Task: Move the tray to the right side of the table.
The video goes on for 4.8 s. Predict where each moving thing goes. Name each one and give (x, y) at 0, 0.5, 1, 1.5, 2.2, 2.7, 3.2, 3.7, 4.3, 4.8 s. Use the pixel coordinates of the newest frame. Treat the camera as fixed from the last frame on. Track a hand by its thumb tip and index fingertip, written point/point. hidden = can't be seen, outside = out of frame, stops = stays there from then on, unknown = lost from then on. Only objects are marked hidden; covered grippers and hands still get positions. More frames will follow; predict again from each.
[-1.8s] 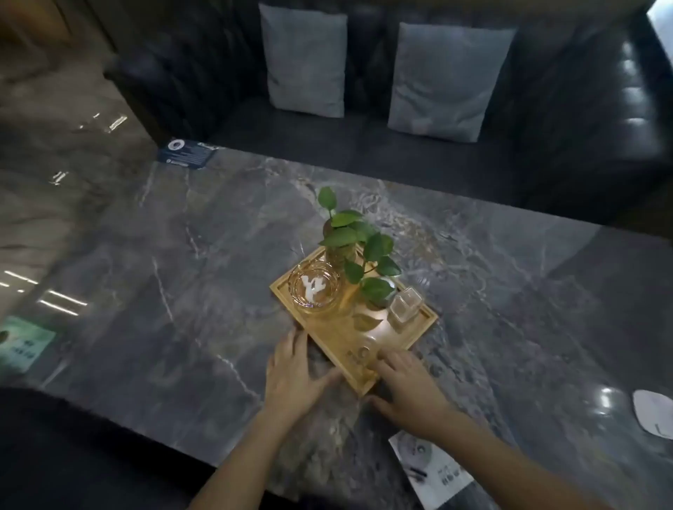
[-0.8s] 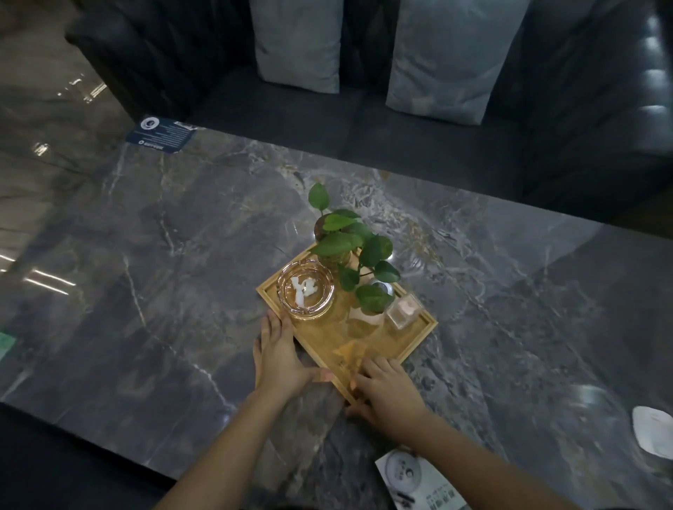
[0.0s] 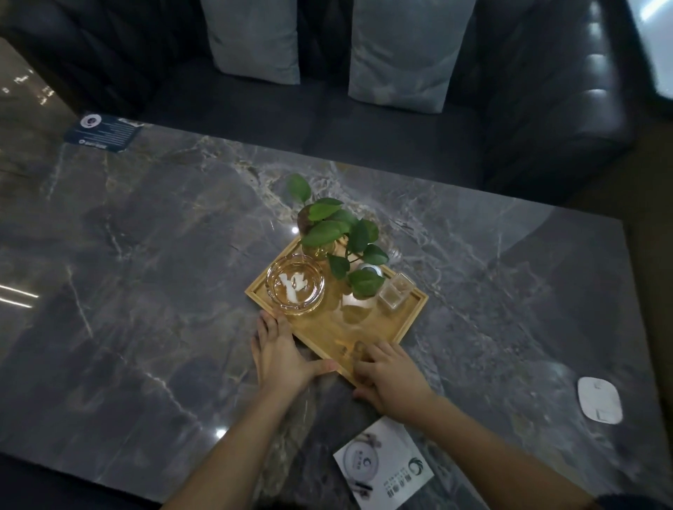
wooden tray with plants and ashtray: (336, 302) (362, 300) (386, 301) (407, 300) (446, 303) (482, 312) (493, 313) (500, 306) (535, 299) (552, 291)
left hand: (344, 360)/(272, 306) (375, 358)/(297, 311) (401, 357)/(318, 314) (426, 356)/(338, 315) (472, 359)/(372, 319) (487, 368)/(408, 323) (426, 318)/(411, 311) (417, 319)/(408, 309) (458, 314)/(449, 306) (480, 291)/(465, 283)
right hand: (352, 392)/(360, 376) (390, 385)/(395, 376) (417, 382)/(419, 374) (439, 386)/(445, 377) (478, 395)/(483, 387) (517, 403)/(522, 396) (524, 396)/(532, 393) (538, 384)/(542, 382) (575, 375)/(576, 370) (577, 372)/(579, 369)

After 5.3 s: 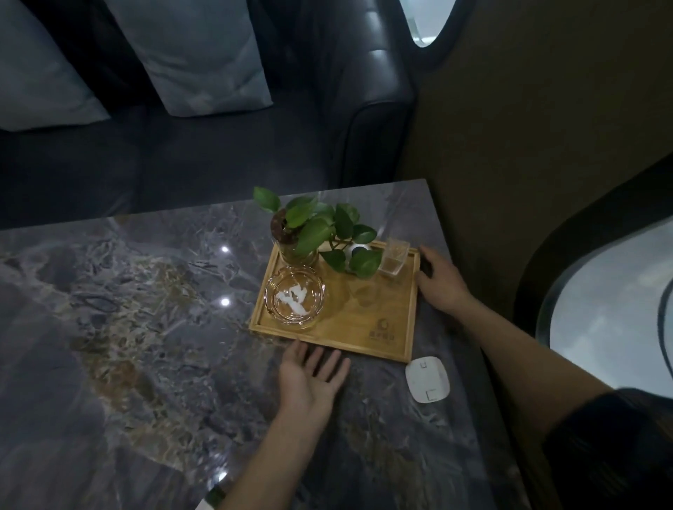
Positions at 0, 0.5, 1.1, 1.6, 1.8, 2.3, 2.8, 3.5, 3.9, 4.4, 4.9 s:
wooden tray with plants and ashtray: (336, 297) (339, 296) (351, 287) (373, 281) (378, 281) (384, 283) (392, 284) (411, 283) stops
left hand: (303, 337)/(313, 337) (298, 329)/(318, 331) (297, 309)/(317, 309) (313, 288)/(328, 289) (315, 284)/(329, 284) (329, 296)/(341, 293) (346, 291)/(357, 293) (367, 280)/(375, 282) (368, 288)/(375, 291) (346, 378)/(324, 342) outside/(248, 439)
right hand: (413, 267)/(413, 248) (412, 268)/(414, 246) (428, 286)/(434, 264) (443, 321)/(459, 302) (443, 328)/(461, 312) (434, 352)/(444, 328) (408, 363)/(409, 356) (417, 363)/(415, 357) (419, 381)/(416, 351) (389, 428)/(399, 372) outside/(327, 442)

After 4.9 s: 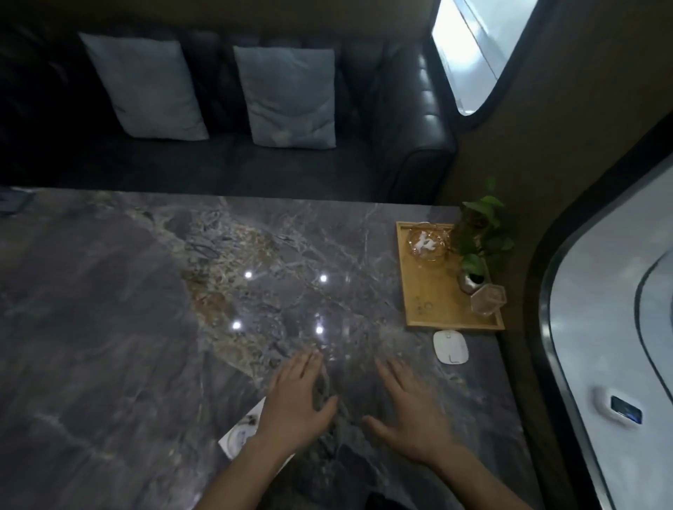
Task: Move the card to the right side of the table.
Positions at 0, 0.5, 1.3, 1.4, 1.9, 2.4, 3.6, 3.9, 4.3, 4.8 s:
white printed card box: (254, 433) (254, 433) (229, 447) (230, 445) (255, 425) (328, 405) (475, 399) (487, 390) (512, 387) (535, 382)
left hand: (338, 390)/(319, 344) (292, 478)/(280, 418) (257, 485)/(256, 413) (256, 484)/(256, 411) (278, 464)/(273, 396) (342, 444)/(326, 382) (428, 406)/(423, 384) (449, 409)/(437, 382) (475, 412)/(474, 386) (490, 402)/(493, 384)
right hand: (363, 414)/(379, 354) (310, 455)/(323, 390) (281, 445)/(287, 399) (281, 445)/(287, 401) (306, 431)/(311, 403) (357, 422)/(368, 402) (477, 384)/(473, 375) (485, 400)/(487, 369) (494, 419)/(482, 390) (500, 413)/(486, 381)

